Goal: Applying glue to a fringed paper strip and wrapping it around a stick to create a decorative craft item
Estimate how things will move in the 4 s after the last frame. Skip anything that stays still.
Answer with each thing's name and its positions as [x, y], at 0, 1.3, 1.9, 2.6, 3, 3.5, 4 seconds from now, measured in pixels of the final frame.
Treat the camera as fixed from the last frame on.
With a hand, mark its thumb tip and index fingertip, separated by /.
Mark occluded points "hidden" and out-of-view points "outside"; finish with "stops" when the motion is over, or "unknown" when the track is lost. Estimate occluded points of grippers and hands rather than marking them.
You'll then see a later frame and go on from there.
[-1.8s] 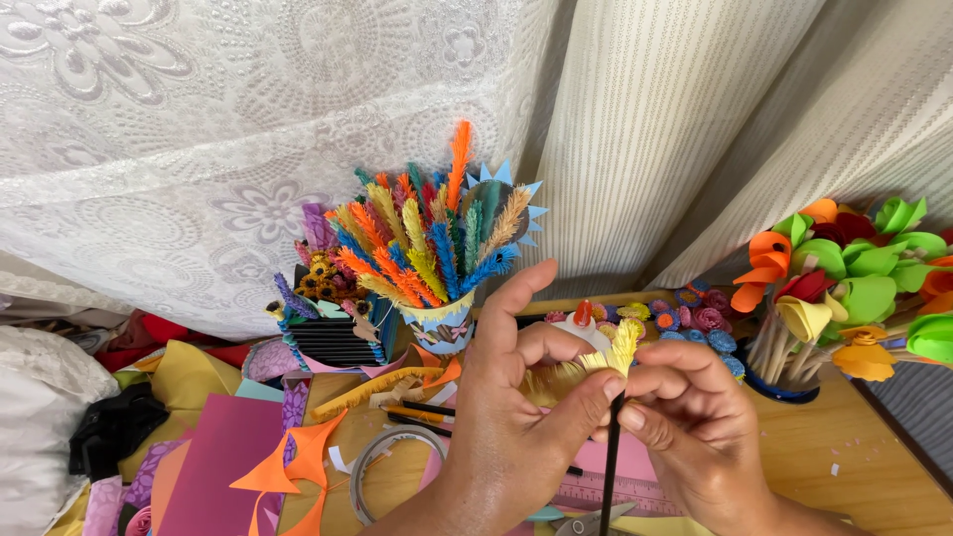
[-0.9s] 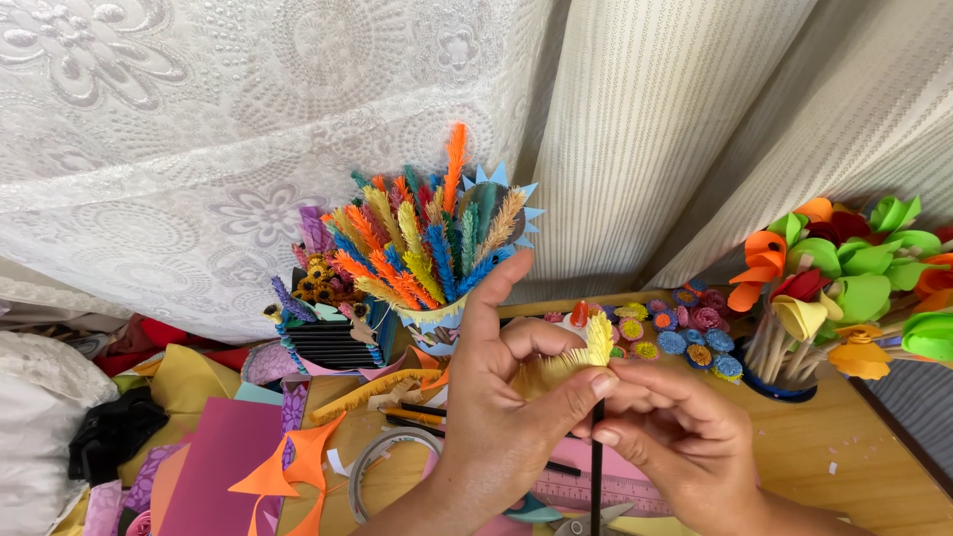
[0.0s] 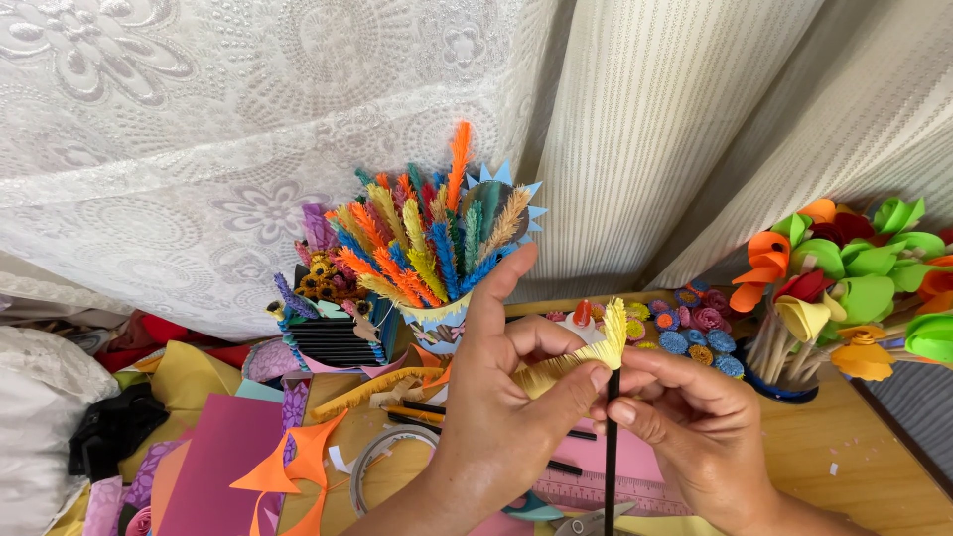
right hand: [620, 419]/[626, 355] [637, 418]/[628, 333] [622, 425]/[627, 366] [632, 412]/[643, 344] [637, 412]/[644, 347] [633, 407]/[625, 341] [624, 417]/[629, 369]

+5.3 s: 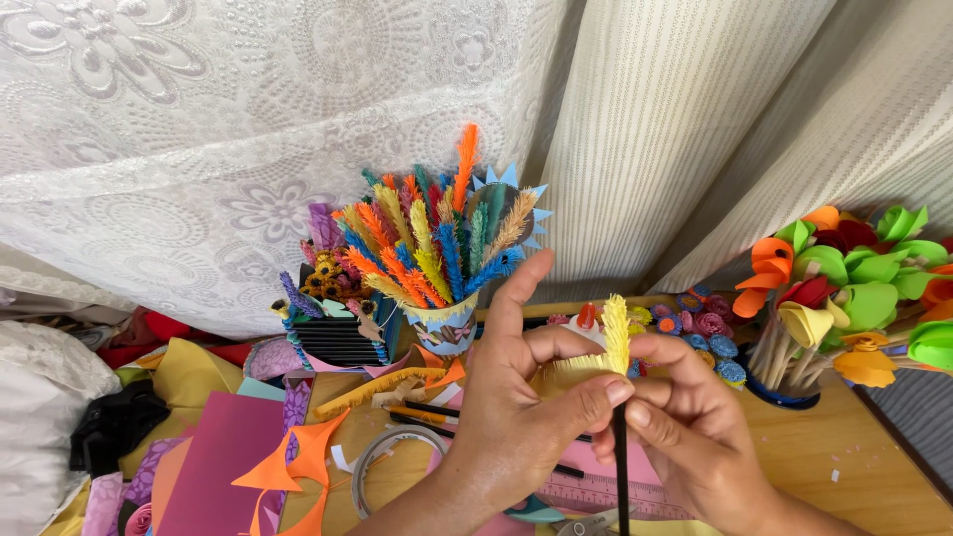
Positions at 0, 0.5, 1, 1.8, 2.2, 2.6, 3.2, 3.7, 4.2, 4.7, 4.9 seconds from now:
left hand: [622, 384]/[550, 257] [618, 378]/[540, 262] [612, 371]/[537, 260] [617, 379]/[551, 259] [617, 371]/[540, 257] [608, 366]/[542, 258] [608, 367]/[541, 264] stops
right hand: [637, 412]/[626, 352] [620, 425]/[632, 368] [634, 414]/[653, 353] [635, 412]/[629, 338] [617, 423]/[628, 370] [626, 409]/[641, 352] [631, 408]/[648, 364] [626, 408]/[631, 360] [636, 414]/[632, 363] [619, 421]/[624, 364] [611, 430]/[626, 366]

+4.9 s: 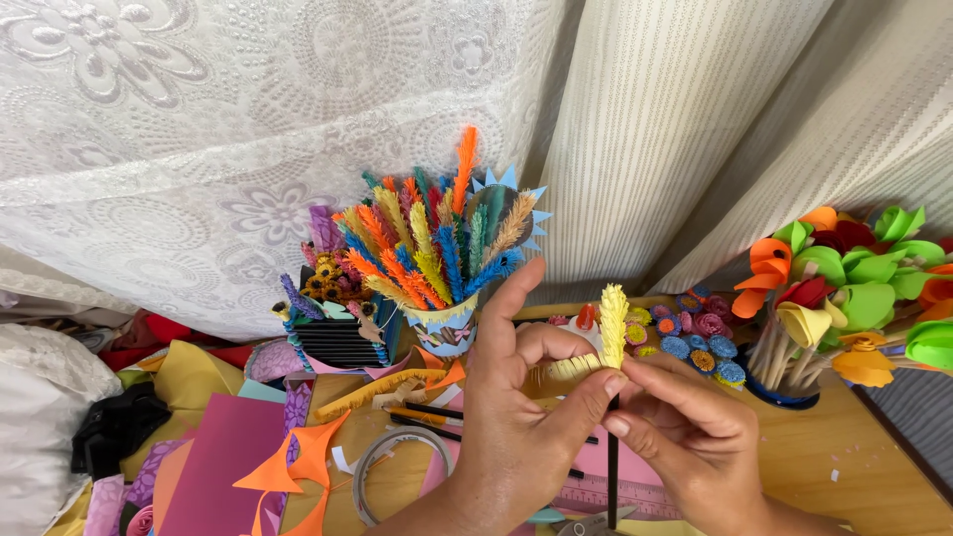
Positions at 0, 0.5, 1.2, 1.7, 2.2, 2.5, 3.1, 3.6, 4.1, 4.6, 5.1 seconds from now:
yellow fringed paper strip: [608, 335] [617, 330] [621, 328] [623, 332] [620, 330] [622, 325] [623, 327] [628, 326] [628, 334] [617, 329] [612, 329]
left hand: [613, 370]/[536, 266] [610, 370]/[541, 266] [618, 376]/[550, 268] [621, 381]/[554, 268] [621, 378]/[544, 265] [609, 373]/[542, 263] [613, 375]/[544, 266] [613, 376]/[551, 266] [620, 384]/[560, 268] [620, 385]/[563, 271] [621, 380]/[546, 270]
right hand: [611, 429]/[626, 366] [625, 418]/[630, 352] [631, 412]/[632, 351] [633, 410]/[630, 340] [623, 422]/[634, 369] [628, 412]/[635, 357] [630, 414]/[637, 378] [635, 410]/[649, 384] [637, 414]/[658, 396] [636, 408]/[632, 376] [622, 426]/[628, 384]

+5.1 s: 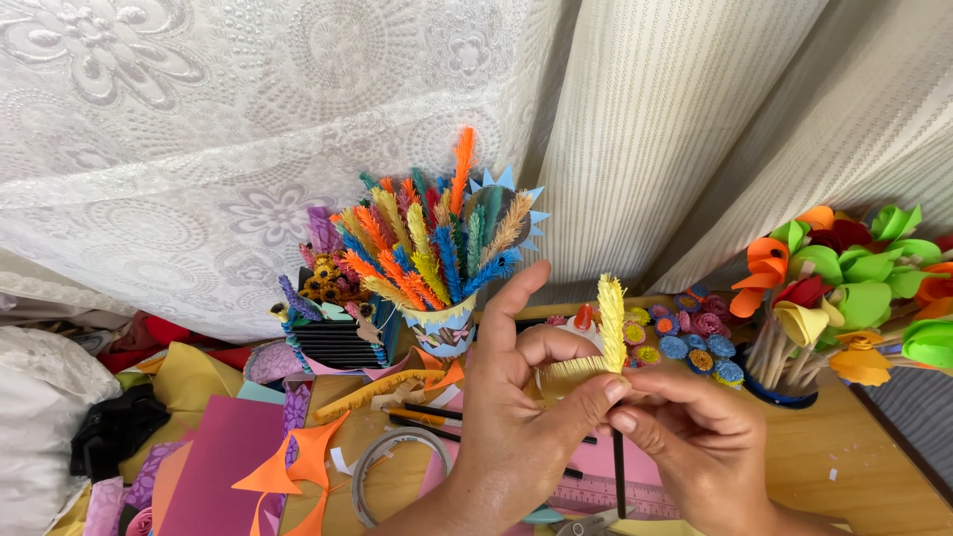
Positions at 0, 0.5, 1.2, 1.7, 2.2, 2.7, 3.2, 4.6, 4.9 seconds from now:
yellow fringed paper strip: [610, 329] [616, 318] [610, 320] [601, 318] [619, 310] [609, 312] [605, 314] [617, 307] [612, 308]
right hand: [621, 426]/[627, 384] [632, 408]/[637, 348] [640, 405]/[636, 327] [616, 430]/[620, 384] [624, 412]/[631, 364] [636, 409]/[638, 356] [636, 403]/[623, 339] [628, 412]/[642, 359] [632, 410]/[635, 347]

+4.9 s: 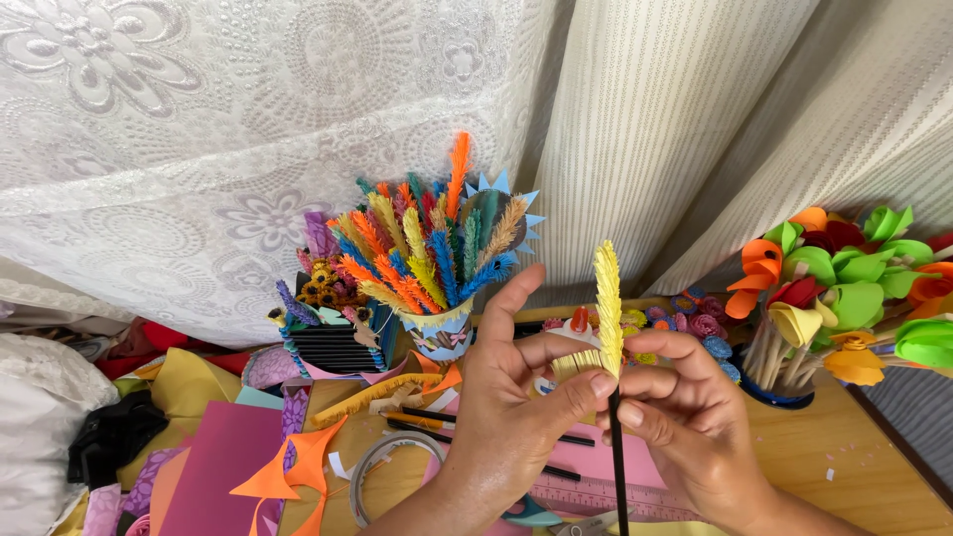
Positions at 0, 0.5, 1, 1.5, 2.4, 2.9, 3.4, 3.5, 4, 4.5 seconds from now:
thin black stick: [618, 459] [608, 448] [615, 439] [620, 439] [631, 446] stops
left hand: [607, 375]/[543, 273] [607, 373]/[527, 271] [599, 365]/[526, 270] [598, 365]/[525, 274] [600, 366]/[535, 277] [601, 366]/[536, 277] [604, 367]/[535, 277] [604, 368]/[536, 277] [610, 373]/[539, 280] [614, 374]/[604, 339]
right hand: [628, 412]/[630, 348] [608, 427]/[616, 370] [615, 412]/[622, 351] [620, 408]/[619, 350] [634, 404]/[618, 351] [635, 405]/[621, 355] [635, 406]/[620, 354] [620, 417]/[622, 355] [630, 416]/[626, 358] [623, 410]/[597, 365]

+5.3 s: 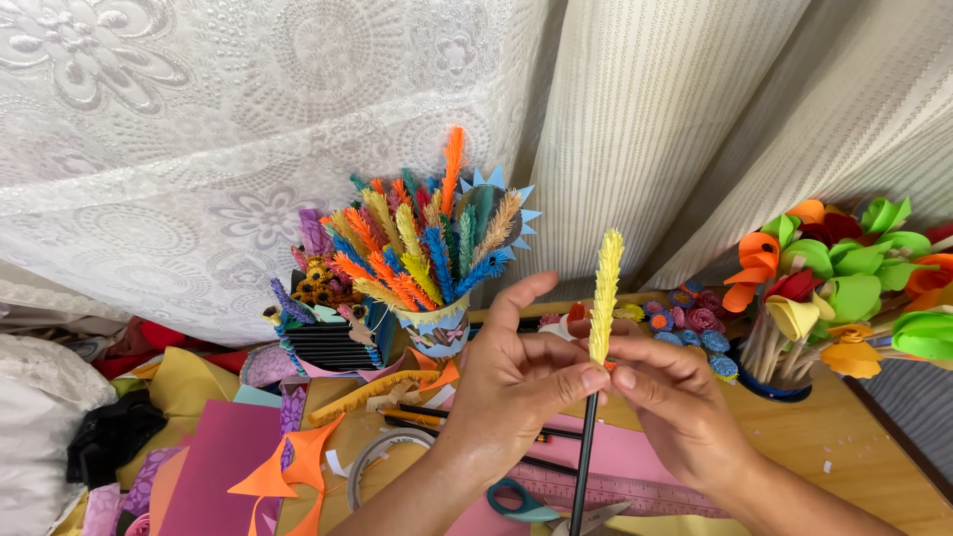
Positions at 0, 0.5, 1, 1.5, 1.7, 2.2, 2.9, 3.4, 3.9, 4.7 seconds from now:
yellow fringed paper strip: [605, 296] [636, 317] [679, 287] [661, 283] [658, 284] [647, 294] [613, 318] [603, 321] [609, 304] [619, 277]
thin black stick: [585, 450] [593, 464] [579, 427] [592, 421] [594, 421] [591, 412] [574, 383] [573, 385] [577, 375] [596, 364]
blue fringed paper flower stick: [481, 271] [481, 271] [481, 271] [481, 271] [481, 271] [481, 271] [481, 271] [481, 271] [439, 185] [584, 298]
left hand: [600, 377]/[561, 283] [617, 397]/[575, 291] [616, 395]/[606, 372] [620, 396]/[611, 390] [623, 397]/[611, 391] [614, 392]/[605, 391] [495, 291]/[451, 280] [482, 274]/[472, 277] [460, 190]/[438, 194] [598, 264]/[603, 229]
right hand: [617, 378]/[598, 346] [628, 390]/[598, 366] [647, 355]/[627, 342] [636, 352]/[610, 343] [636, 354]/[613, 342] [625, 358]/[601, 349] [598, 357]/[576, 352] [592, 357]/[575, 355] [596, 345]/[582, 341] [613, 325]/[591, 319]

